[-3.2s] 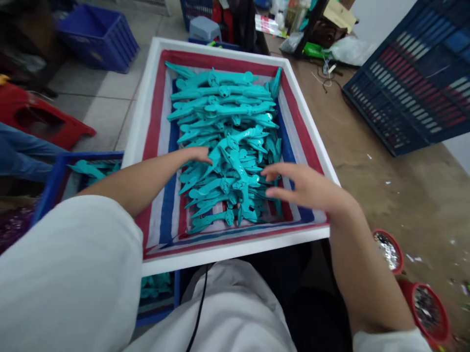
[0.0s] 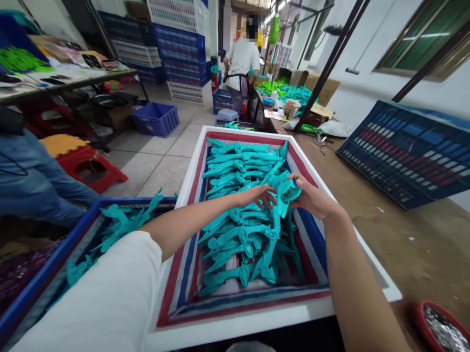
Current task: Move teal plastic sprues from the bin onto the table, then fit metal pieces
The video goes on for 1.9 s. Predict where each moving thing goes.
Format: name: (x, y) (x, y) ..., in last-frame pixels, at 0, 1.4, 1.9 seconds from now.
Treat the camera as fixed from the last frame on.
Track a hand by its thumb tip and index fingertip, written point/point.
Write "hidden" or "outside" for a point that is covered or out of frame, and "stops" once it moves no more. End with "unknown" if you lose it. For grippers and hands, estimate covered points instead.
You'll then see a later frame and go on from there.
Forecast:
teal plastic sprue: (283, 191) (271, 147) (264, 155)
left hand: (274, 185)/(281, 197) (275, 204)/(267, 185) (269, 197)/(267, 182)
right hand: (293, 181)/(288, 183) (267, 205)/(263, 207) (273, 195)/(270, 200)

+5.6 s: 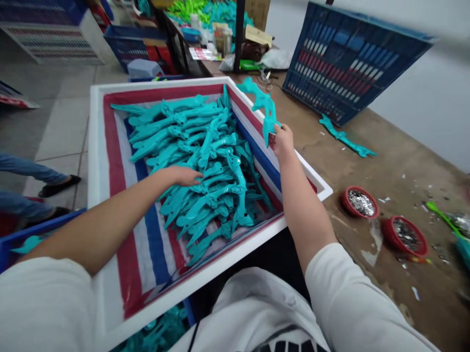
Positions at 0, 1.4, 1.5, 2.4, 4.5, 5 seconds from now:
teal plastic sprue: hidden (212, 145) (208, 139) (179, 71) (192, 112) (277, 130)
left hand: (197, 183)/(199, 179) (201, 149)/(198, 148) (198, 148)/(196, 145) (214, 154)/(199, 140) (222, 171)/(221, 153) (213, 182)/(208, 178)
right hand: (269, 121)/(266, 125) (221, 188)/(227, 184) (222, 171)/(225, 170) (195, 164)/(205, 143) (215, 137)/(216, 135) unknown

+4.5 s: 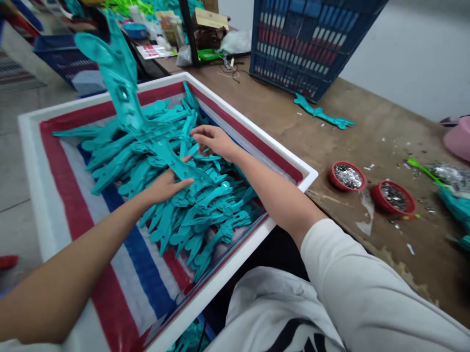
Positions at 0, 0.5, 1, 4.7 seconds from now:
teal plastic sprue: (140, 122) (241, 126) (302, 127) (302, 127)
left hand: (199, 179)/(196, 159) (196, 191)/(192, 186) (204, 220)/(196, 213) unknown

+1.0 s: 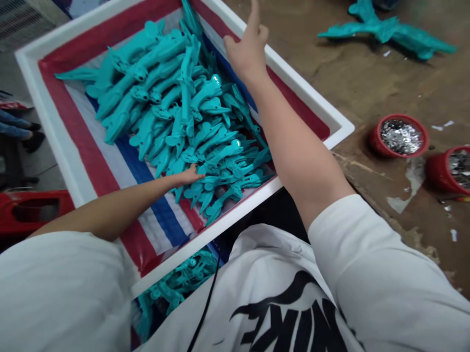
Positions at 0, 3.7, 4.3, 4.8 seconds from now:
teal plastic sprue: hidden (204, 75) (178, 41) outside
right hand: (236, 39)/(259, 3) (195, 106)/(203, 108) (170, 100)/(172, 94) (159, 104)/(139, 74)

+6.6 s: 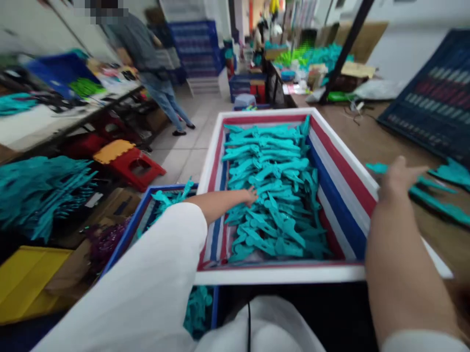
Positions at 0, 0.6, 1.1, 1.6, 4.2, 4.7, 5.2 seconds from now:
left hand: (253, 207)/(260, 200) (264, 220)/(277, 218) (264, 230)/(264, 224) (263, 205)/(259, 202) unknown

